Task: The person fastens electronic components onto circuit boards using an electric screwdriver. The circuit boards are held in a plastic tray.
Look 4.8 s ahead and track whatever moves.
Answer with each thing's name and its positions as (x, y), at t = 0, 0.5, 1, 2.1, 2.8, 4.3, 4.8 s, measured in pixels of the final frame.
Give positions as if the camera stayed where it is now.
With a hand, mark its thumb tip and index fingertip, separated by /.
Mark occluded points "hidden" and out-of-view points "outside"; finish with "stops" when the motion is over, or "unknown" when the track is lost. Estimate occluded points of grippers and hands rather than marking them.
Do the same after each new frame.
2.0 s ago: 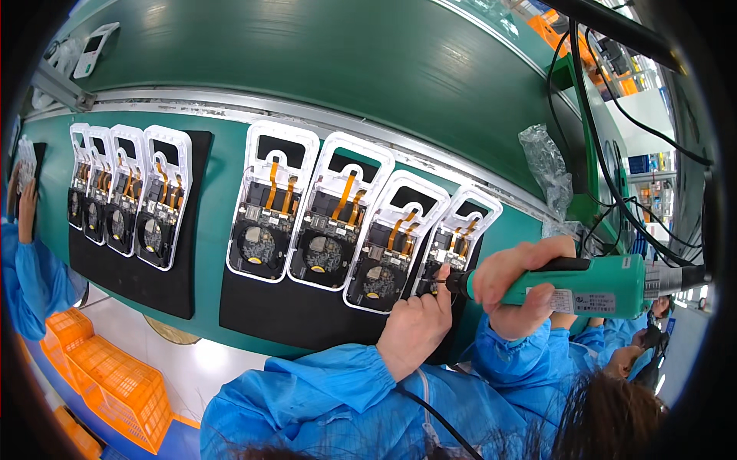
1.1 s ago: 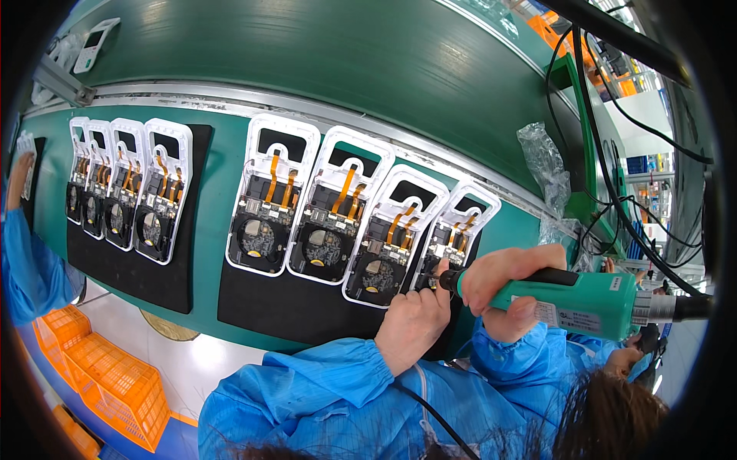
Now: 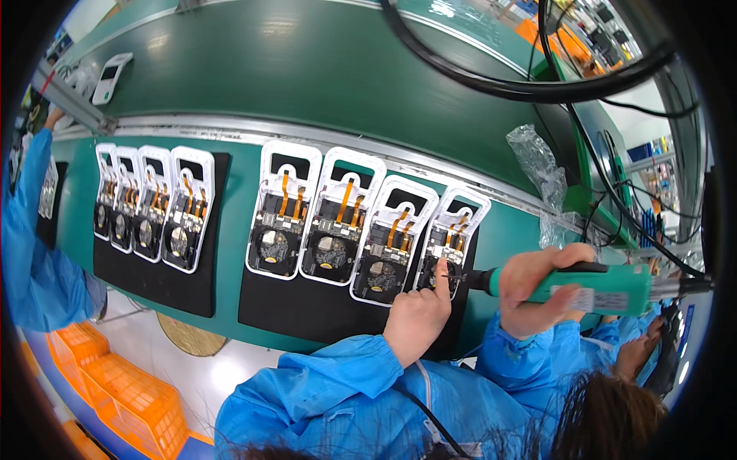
green electric screwdriver: (576, 287) (603, 298) (613, 311) (622, 352) (571, 305) hidden hidden
black tray with four white circuit board housings: (357, 255) (345, 255) (369, 247) (502, 279) (466, 279) stops
left hand: (426, 301)/(439, 267) (224, 267)/(225, 262) (260, 263)/(261, 261) (432, 267)/(428, 241) (92, 214)/(92, 207) (113, 283)/(130, 270) (237, 331)/(256, 354)
right hand: (582, 297)/(558, 253) (609, 303)/(589, 271) (615, 313)/(596, 282) (614, 345)/(609, 324) (577, 300)/(562, 281) unknown

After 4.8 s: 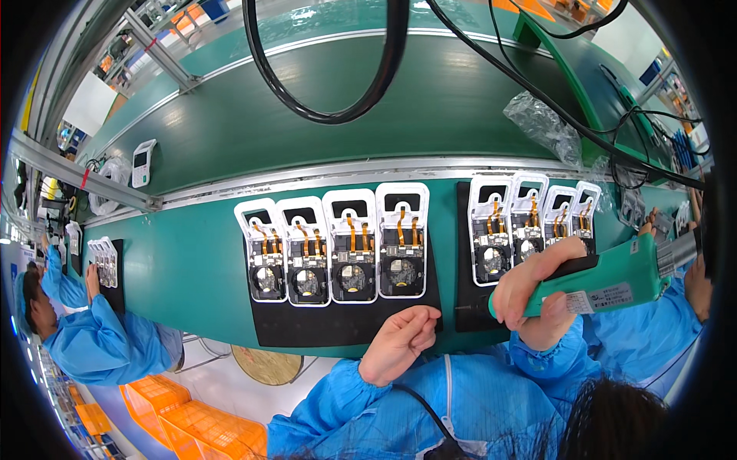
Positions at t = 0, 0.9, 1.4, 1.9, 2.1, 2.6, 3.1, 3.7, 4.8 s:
green electric screwdriver: (582, 285) (539, 311) (532, 315) (529, 328) (540, 307) (529, 256) (517, 257) (513, 261) (540, 257)
left hand: (421, 307)/(437, 315) (418, 301)/(429, 323) (421, 300)/(424, 326) (420, 298)/(430, 326) (415, 307)/(431, 321) (413, 295)/(411, 257) (412, 294)/(412, 257) (414, 294)/(412, 257) (407, 292)/(400, 267)
right hand: (562, 304)/(544, 260) (503, 347)/(497, 298) (491, 361)/(480, 304) (484, 366)/(477, 315) (512, 343)/(506, 280) (506, 267)/(491, 228) (479, 270)/(478, 232) (469, 280)/(468, 236) (523, 274)/(505, 231)

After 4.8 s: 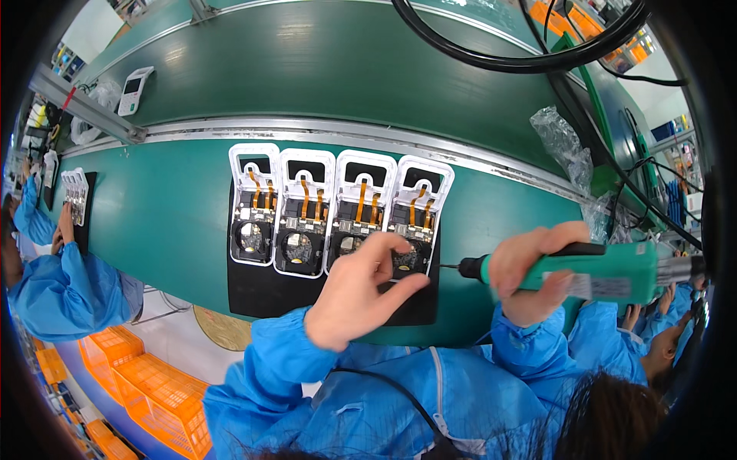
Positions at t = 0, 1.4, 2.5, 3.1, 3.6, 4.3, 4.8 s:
green electric screwdriver: (582, 271) (570, 276) (543, 229) (499, 233) (472, 235) (470, 251) (468, 247)
left hand: (411, 279)/(407, 250) (390, 287)/(396, 304) (388, 300)/(391, 265) (384, 308)/(394, 266) (386, 307)/(395, 267) (385, 303)/(398, 271) (386, 300)/(397, 268)
right hand: (567, 285)/(546, 237) (560, 303)/(534, 256) (527, 256)/(501, 197) (463, 285)/(456, 212) (423, 261)/(422, 210) (389, 280)/(397, 262) (387, 264)/(407, 224)

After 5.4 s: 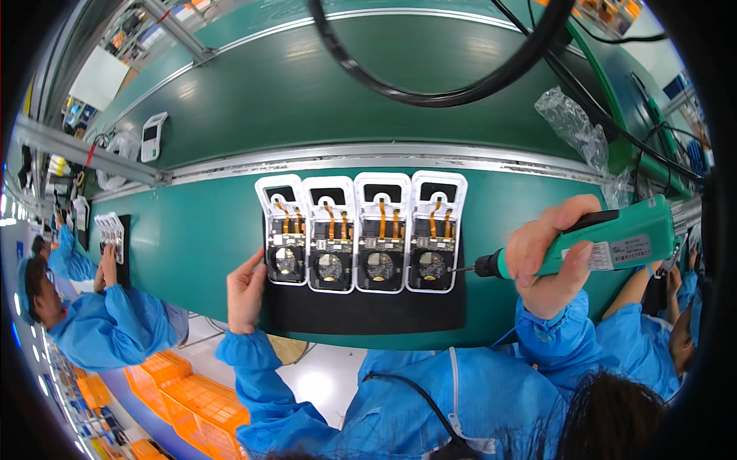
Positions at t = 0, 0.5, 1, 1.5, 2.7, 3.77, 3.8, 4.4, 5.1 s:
green electric screwdriver: (593, 244) (630, 255) (632, 261) (614, 272) (625, 273) (602, 253) (601, 253) (597, 262) (591, 289)
black tray with four white circuit board housings: (360, 253) (432, 246) stops
left hand: (264, 267)/(265, 250) (309, 266)/(315, 255) (468, 302)/(476, 323) (482, 292)/(471, 316) (471, 298)/(485, 310) (467, 285)/(471, 250) stops
right hand: (594, 253)/(561, 213) (643, 253)/(617, 229) (632, 273)/(606, 239) (570, 279)/(578, 251) (620, 300)/(601, 260) (591, 270)/(574, 237) (590, 269)/(573, 236) (576, 287)/(568, 246) (533, 302)/(545, 275)

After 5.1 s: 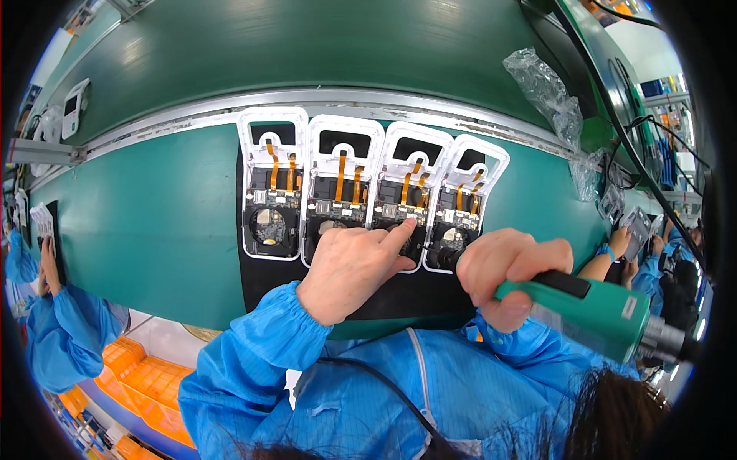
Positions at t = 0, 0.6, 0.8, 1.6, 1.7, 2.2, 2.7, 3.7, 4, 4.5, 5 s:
green electric screwdriver: (570, 308) (546, 302) (571, 313) (574, 326) (568, 329) (564, 327) (571, 319) (505, 284) (508, 303) (537, 329) (544, 303)
left hand: (405, 264)/(406, 225) (388, 265)/(379, 231) (389, 281)/(380, 244) (394, 284)/(378, 281) (395, 285)/(379, 282) (389, 284)/(383, 279) (386, 285)/(384, 268) (367, 297)/(377, 248) (367, 294)/(377, 246) (372, 268)/(367, 251) (379, 280)/(375, 258)
right hand: (490, 316)/(508, 279) (478, 324)/(494, 260) (521, 352)/(540, 276) (557, 381)/(551, 305) (540, 383)/(539, 309) (530, 383)/(535, 311) (538, 363)/(545, 291) (454, 328)/(449, 240) (471, 353)/(465, 256) (510, 395)/(507, 287) (503, 371)/(509, 270)

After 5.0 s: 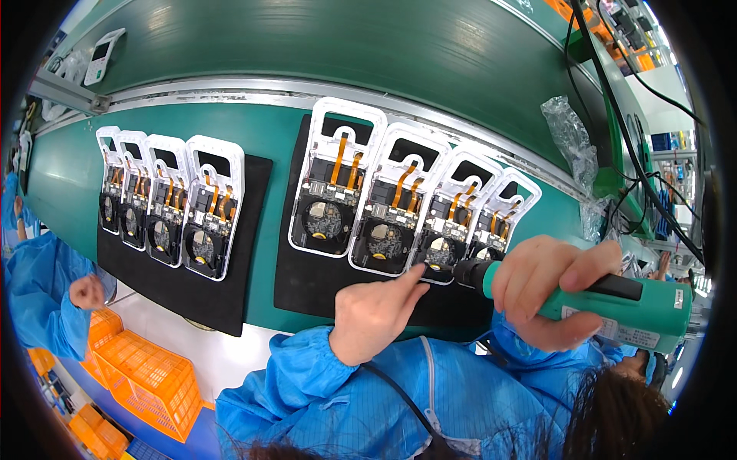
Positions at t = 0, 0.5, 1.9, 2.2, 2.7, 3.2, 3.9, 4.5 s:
green electric screwdriver: (599, 302) (576, 295) (622, 291) (617, 293) (619, 305) (618, 311) (619, 330) (589, 332)
left hand: (418, 288)/(421, 267) (400, 304)/(421, 258) (408, 312)/(428, 313) (409, 296)/(416, 328) (418, 307)/(423, 300) (414, 304)/(431, 293) (415, 294)/(442, 293) (414, 293)/(441, 287)
right hand: (568, 354)/(577, 280) (510, 345)/(529, 264) (648, 313)/(621, 262) (637, 314)/(608, 266) (630, 331)/(606, 279) (630, 339)/(611, 292) (619, 352)/(603, 313) (566, 361)/(548, 319)

